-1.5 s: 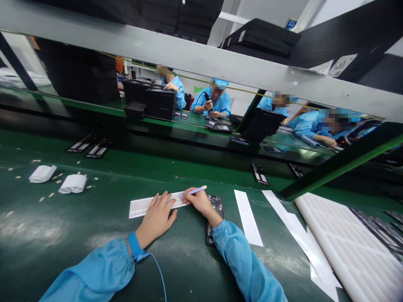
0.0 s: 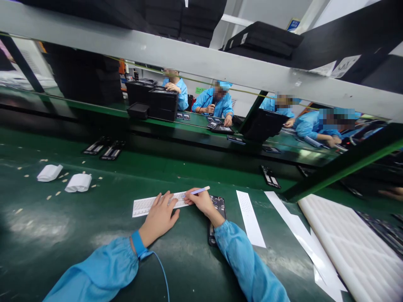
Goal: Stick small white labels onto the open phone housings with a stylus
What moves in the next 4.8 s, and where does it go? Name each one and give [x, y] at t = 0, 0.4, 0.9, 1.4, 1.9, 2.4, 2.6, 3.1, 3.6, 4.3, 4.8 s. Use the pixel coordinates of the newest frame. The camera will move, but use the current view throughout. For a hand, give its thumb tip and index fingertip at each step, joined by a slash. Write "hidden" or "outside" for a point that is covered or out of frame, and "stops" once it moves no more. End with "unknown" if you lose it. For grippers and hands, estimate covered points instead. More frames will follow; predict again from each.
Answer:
purple stylus: [200, 190] [210, 192] [254, 246] [251, 246] [251, 246] [249, 247] [248, 248] [248, 248] [257, 241] [269, 241] [259, 235]
open black phone housing: [217, 219] [217, 219] [217, 219] [217, 219] [217, 219] [217, 219] [217, 219] [217, 219] [217, 219] [214, 173] [214, 170]
open black phone housing: [113, 150] [113, 150] [113, 150] [113, 150] [113, 150] [113, 150] [113, 150] [113, 150] [113, 150] [113, 150] [152, 151]
left hand: [176, 209]/[178, 201] [176, 208]/[178, 200] [212, 251]/[216, 243] [214, 253]/[218, 243] [213, 253]/[222, 242] [213, 254]/[218, 238] [214, 255]/[217, 240] [213, 254]/[217, 241] [211, 252]/[220, 241] [221, 186]/[222, 185] [154, 158]/[143, 153]
right hand: [185, 194]/[186, 194] [192, 189]/[193, 190] [236, 240]/[233, 240] [233, 239]/[230, 240] [234, 239]/[230, 239] [231, 240]/[228, 240] [229, 240]/[226, 241] [229, 241]/[226, 243] [242, 230]/[238, 231] [253, 225]/[248, 221] [246, 224]/[240, 222]

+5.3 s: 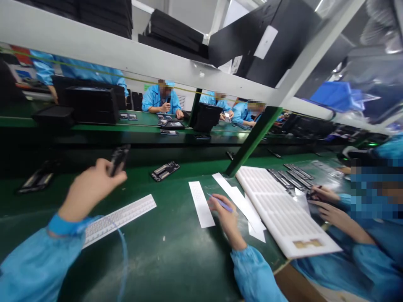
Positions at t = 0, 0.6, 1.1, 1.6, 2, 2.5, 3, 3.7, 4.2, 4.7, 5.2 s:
purple stylus: [223, 205] [220, 198] [221, 199] [221, 199] [221, 198] [221, 198] [222, 198] [204, 207] [197, 204] [204, 202] [144, 203]
open black phone housing: [118, 161] [184, 222] [179, 227] stops
left hand: [133, 182]/[119, 177] [187, 216]/[185, 208] [201, 213]/[201, 201] [201, 213]/[201, 201] [201, 213]/[200, 201] [201, 213]/[200, 201] [201, 214]/[201, 201] [177, 234]/[177, 212] [175, 219]/[174, 202] [175, 222]/[177, 207] [114, 231]/[116, 212]
right hand: [212, 198]/[212, 197] [208, 195]/[208, 198] [208, 195]/[208, 198] [208, 196]/[207, 197] [208, 196]/[208, 198] [208, 196]/[207, 198] [208, 196]/[208, 197] [189, 206]/[188, 207] [183, 204]/[183, 205] [188, 199]/[189, 198] [128, 211]/[130, 211]

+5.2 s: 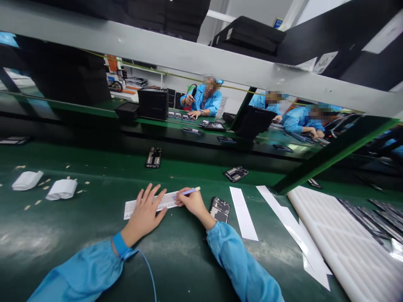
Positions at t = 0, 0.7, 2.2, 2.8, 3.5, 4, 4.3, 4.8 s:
purple stylus: [190, 191] [190, 192] [246, 258] [245, 258] stops
right hand: [176, 193]/[178, 195] [175, 194]/[176, 195] [227, 241]/[222, 241] stops

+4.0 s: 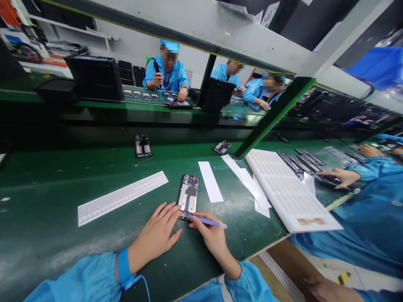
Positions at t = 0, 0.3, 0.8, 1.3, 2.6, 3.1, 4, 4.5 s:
purple stylus: [208, 221] [208, 221] [210, 221] [227, 186] [225, 177] [227, 176] [229, 178] [197, 185]
open black phone housing: [188, 197] [188, 197] [188, 197] [189, 197] [193, 143] stops
open black phone housing: [143, 146] [143, 146] [143, 146] [143, 146] [168, 144] [187, 207] [181, 205] [181, 205]
left hand: [180, 229]/[184, 214] [180, 229]/[184, 215] [180, 228]/[184, 215] [199, 217]/[201, 207] [173, 152]/[170, 151] [202, 195]/[204, 183] [207, 195]/[208, 180] [176, 203]/[175, 187]
right hand: [193, 216]/[193, 214] [191, 217]/[191, 217] [193, 214]/[192, 216] [217, 181]/[213, 181] [216, 176]/[214, 176] [216, 176]/[214, 177] [219, 175]/[217, 176] [183, 187]/[183, 186]

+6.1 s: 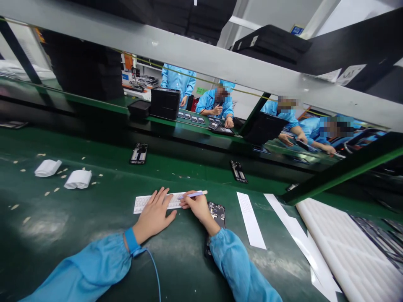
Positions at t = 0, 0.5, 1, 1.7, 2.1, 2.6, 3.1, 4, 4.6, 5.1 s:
purple stylus: [196, 194] [195, 194] [203, 196] [253, 272] [253, 272] [253, 271] [252, 271] [251, 269] [248, 270] [252, 264]
left hand: [174, 210]/[174, 195] [174, 210]/[174, 195] [173, 209]/[173, 195] [207, 258]/[216, 246] [207, 261]/[216, 252] [207, 261]/[218, 251] [206, 262]/[220, 254] [207, 262]/[219, 256] [206, 263]/[215, 254] [211, 258]/[216, 252]
right hand: [183, 197]/[183, 196] [181, 196]/[182, 196] [187, 192]/[188, 193] [233, 256]/[227, 254] [232, 257]/[227, 255] [233, 258]/[227, 255] [232, 257]/[227, 255] [231, 256]/[226, 254] [229, 260]/[224, 257] [237, 255]/[233, 252]

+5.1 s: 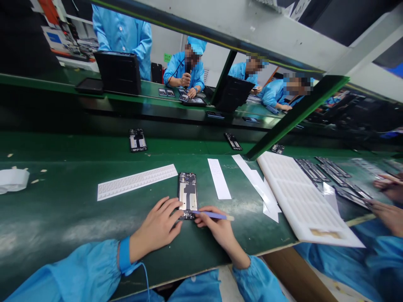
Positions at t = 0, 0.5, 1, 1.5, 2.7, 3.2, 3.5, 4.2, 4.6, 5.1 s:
purple stylus: [215, 215] [239, 174] [238, 172] [233, 174] [234, 174] [236, 174] [239, 174] [208, 215] [202, 179] [200, 181]
open black phone housing: [188, 196] [194, 179] [183, 135] [196, 135] stops
open black phone housing: [137, 140] [137, 140] [137, 140] hidden [183, 201] stops
left hand: [180, 220]/[186, 214] [201, 198]/[203, 196] [185, 141]/[182, 138] unknown
right hand: [202, 211]/[200, 210] [228, 167]/[227, 168] [231, 166]/[229, 167] [224, 172]/[222, 173] [224, 174]/[222, 174] [224, 173]/[223, 173] [227, 172]/[225, 172] [190, 215]/[191, 217] [188, 180]/[188, 181] [187, 183]/[186, 182]

